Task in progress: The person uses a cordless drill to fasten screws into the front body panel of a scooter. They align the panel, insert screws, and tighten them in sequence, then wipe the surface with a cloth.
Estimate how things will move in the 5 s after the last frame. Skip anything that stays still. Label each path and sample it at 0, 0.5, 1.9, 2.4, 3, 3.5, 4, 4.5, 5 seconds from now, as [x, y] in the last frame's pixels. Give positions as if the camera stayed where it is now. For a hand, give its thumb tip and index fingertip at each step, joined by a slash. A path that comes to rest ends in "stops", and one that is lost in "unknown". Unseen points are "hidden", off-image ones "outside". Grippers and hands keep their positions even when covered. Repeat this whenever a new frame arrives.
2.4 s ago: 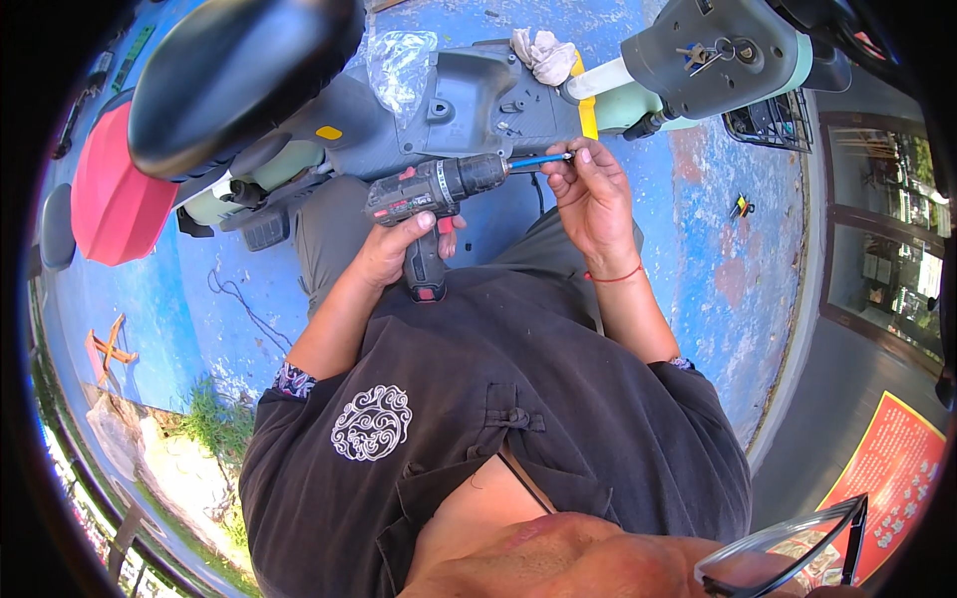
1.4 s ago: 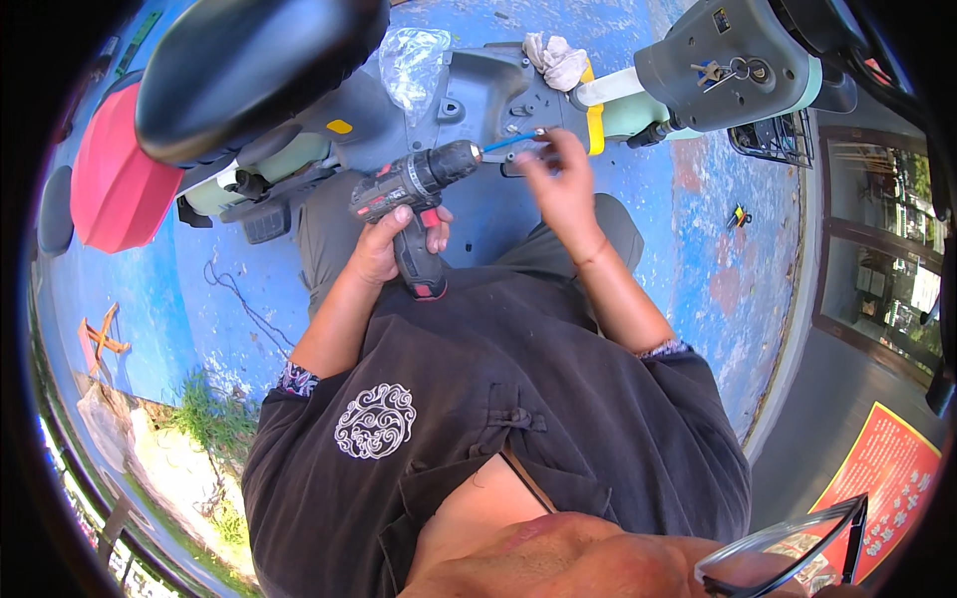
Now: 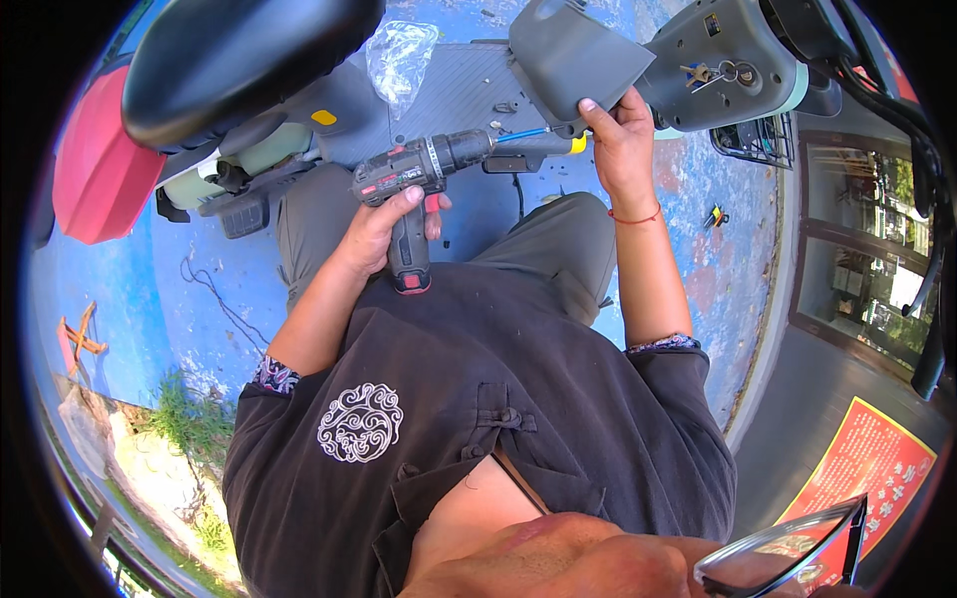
black and red cordless drill: [411, 179] [420, 179] [557, 134] [562, 127] [556, 121] [563, 131] stops
gray plastic storage pocket panel: [576, 63] [548, 73] [633, 57] [634, 58] [615, 45] [614, 41] [615, 41] [616, 40] [628, 44]
left hand: [418, 188]/[439, 188] [429, 189]/[444, 183] [561, 127]/[575, 156] [566, 119]/[575, 145] [556, 116]/[566, 142] [569, 127]/[579, 152] [574, 128]/[583, 150] stops
right hand: [586, 102]/[588, 74] [564, 122]/[566, 89] [656, 118]/[658, 117] [655, 119]/[672, 119] [630, 104]/[678, 102] [629, 100]/[672, 97] [630, 100]/[670, 97] [630, 102]/[669, 98] [632, 93]/[693, 91]

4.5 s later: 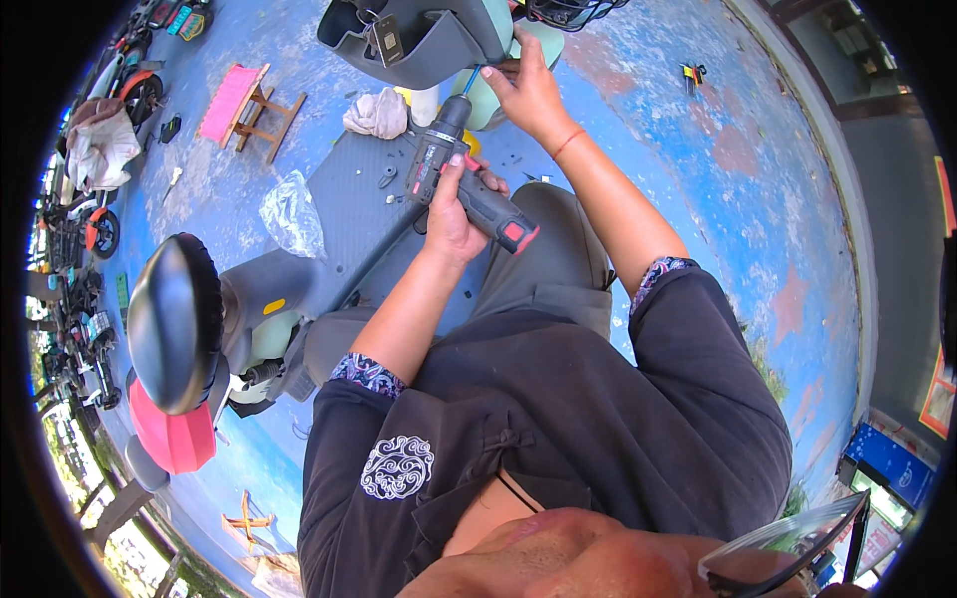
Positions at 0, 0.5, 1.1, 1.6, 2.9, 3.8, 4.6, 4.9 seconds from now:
black and red cordless drill: [446, 163] [445, 162] [455, 160] [448, 157] [456, 162] [437, 159] [410, 208] [408, 216]
gray plastic storage pocket panel: [402, 45] [406, 44] [415, 43] [410, 48] [428, 52] [405, 54] [412, 58] [416, 55]
left hand: [457, 156]/[480, 164] [458, 158]/[482, 162] [470, 158]/[485, 167] [463, 158]/[484, 159] [470, 154]/[490, 160] [448, 165]/[470, 164] [422, 213]/[444, 210] [417, 219]/[438, 216]
right hand: [484, 73]/[516, 32] [472, 68]/[522, 6] [481, 60]/[518, 3] [485, 64]/outside [495, 57]/outside [488, 68]/[494, 68] [486, 66]/[501, 52] [483, 62]/[499, 53]

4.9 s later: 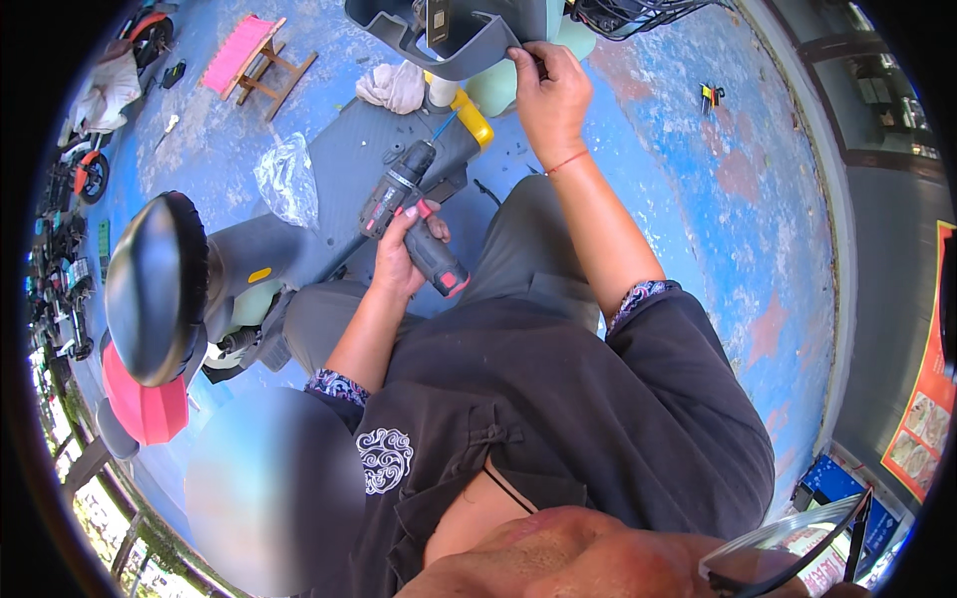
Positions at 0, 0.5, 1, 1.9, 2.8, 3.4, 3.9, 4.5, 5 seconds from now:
black and red cordless drill: [404, 202] [394, 207] [398, 204] [525, 178] [481, 141] [460, 142] [456, 152] [472, 155] [471, 153]
gray plastic storage pocket panel: [438, 39] [486, 35] [481, 39] [470, 52] [458, 23] [431, 37] [418, 54] [406, 58] [405, 57]
left hand: [412, 207]/[434, 206] [407, 210]/[429, 207] [413, 209]/[435, 205] [453, 106]/[426, 64] [452, 53]/[443, 19] [438, 88]/[448, 63] [450, 62]/[438, 55] [444, 34]/[439, 37] [446, 30]/[445, 33]
right hand: [507, 58]/[525, 51] [529, 39]/outside [532, 95]/[546, 73] [496, 220]/[508, 199] [472, 164]/[501, 147] [470, 163]/[489, 145] [456, 180]/[487, 155] [458, 180]/[476, 174] [459, 181]/[478, 166]

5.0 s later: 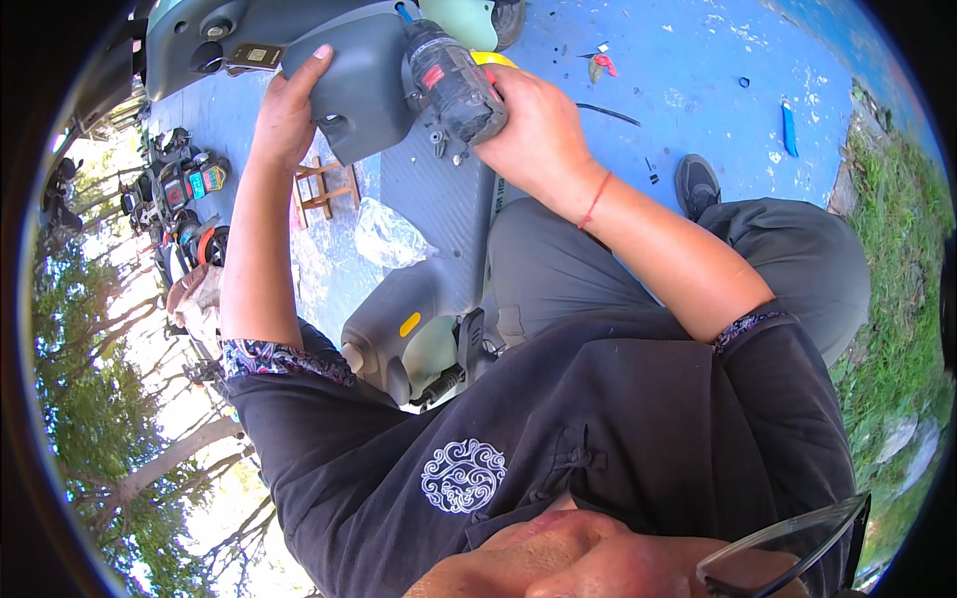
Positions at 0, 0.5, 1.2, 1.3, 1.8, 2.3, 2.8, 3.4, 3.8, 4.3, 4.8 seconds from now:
black and red cordless drill: [453, 87] [474, 60] [464, 90] [463, 93] [462, 90] [451, 87] [450, 85] [452, 88] [455, 88] [454, 86] [447, 86]
gray plastic storage pocket panel: [357, 85] [356, 87] [357, 80] [354, 78] [352, 48] [343, 33] [336, 33] [338, 23] stops
left hand: [322, 48]/[341, 47] [323, 59]/[336, 59] [343, 64]/[349, 63] [348, 67]/[352, 66] [364, 59]/[359, 50] [362, 53]/[338, 42] [353, 50]/[305, 55] [336, 61]/[311, 39] [336, 66]/[305, 55] [336, 64]/[316, 54] [335, 62]/[315, 50]
right hand: [471, 117]/[475, 90] [457, 98]/[478, 71] [475, 123]/[478, 86] [476, 125]/[478, 86] [481, 115]/[481, 75] [475, 106]/[474, 70] [470, 109]/[470, 72] [460, 113]/[460, 72] [466, 113]/[462, 71] [461, 118]/[459, 78] [453, 107]/[457, 72]

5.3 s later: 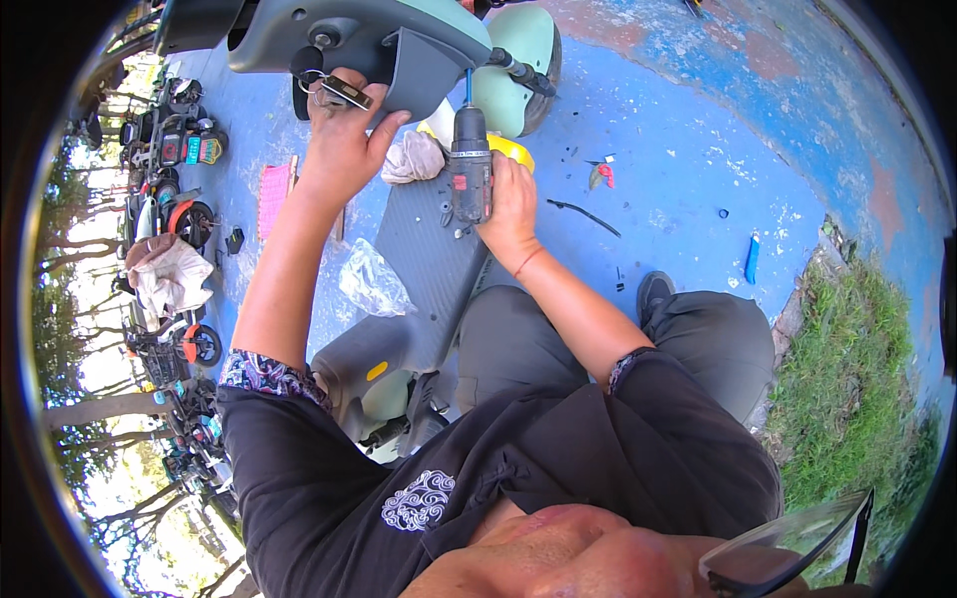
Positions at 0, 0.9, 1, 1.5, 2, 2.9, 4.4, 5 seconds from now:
black and red cordless drill: [471, 169] [476, 191] [480, 195] [572, 255] [577, 258] [580, 249] [571, 237] [562, 241]
gray plastic storage pocket panel: [417, 76] [387, 134] [382, 146] [367, 272] [403, 270] [409, 293] stops
left hand: [400, 116]/[387, 94] [401, 131]/[398, 111] [401, 138]/[397, 124] [424, 186]/[421, 179] [442, 209]/[432, 202] [428, 194]/[448, 191] [476, 137]/[467, 133] [470, 130]/[465, 124]
right hand: [480, 187]/[493, 155] [492, 220]/[501, 178] [496, 223]/[504, 184] [571, 292]/[581, 259] [575, 298]/[583, 281] [573, 291]/[578, 267] [561, 294]/[562, 271] [554, 291]/[555, 265]

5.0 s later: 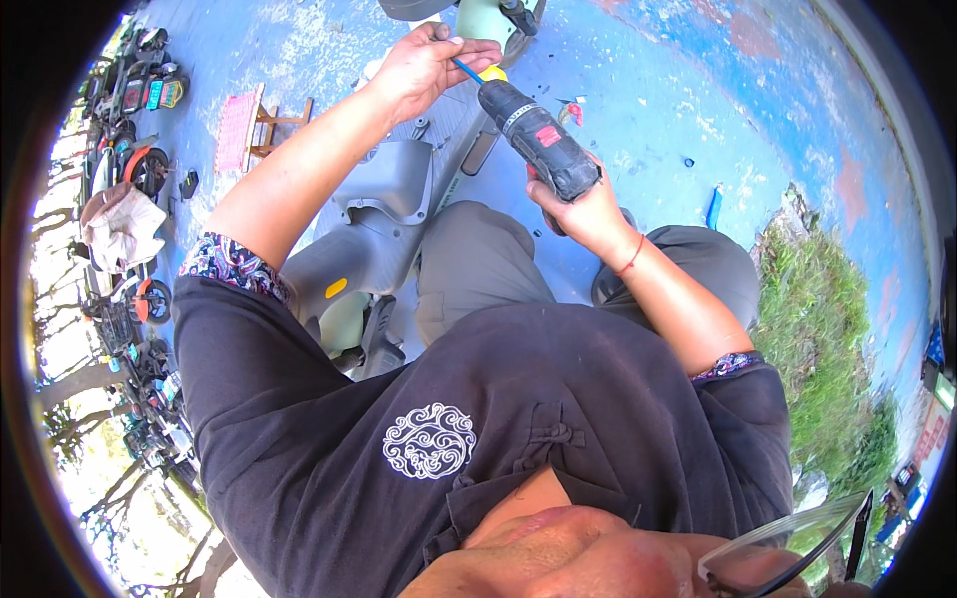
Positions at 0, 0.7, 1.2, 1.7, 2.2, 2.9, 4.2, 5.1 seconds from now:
black and red cordless drill: [541, 144] [542, 143] [534, 143] [487, 90] [474, 78] [457, 72] [469, 62] [540, 114]
small metal screw: [450, 55] [459, 47] [463, 41] outside outside outside hidden hidden
left hand: [459, 40]/[454, 35] [451, 33]/[451, 35] [462, 27]/[465, 34] outside outside [389, 88]/[383, 87] [385, 76]/[391, 75] [520, 173]/[512, 173]
right hand: [530, 191]/[532, 167] [533, 188]/[538, 161] [531, 181]/[533, 150] [513, 110]/[517, 79] [501, 100]/[504, 73] [478, 95]/[487, 70] [466, 95]/[484, 77] [537, 131]/[527, 114]

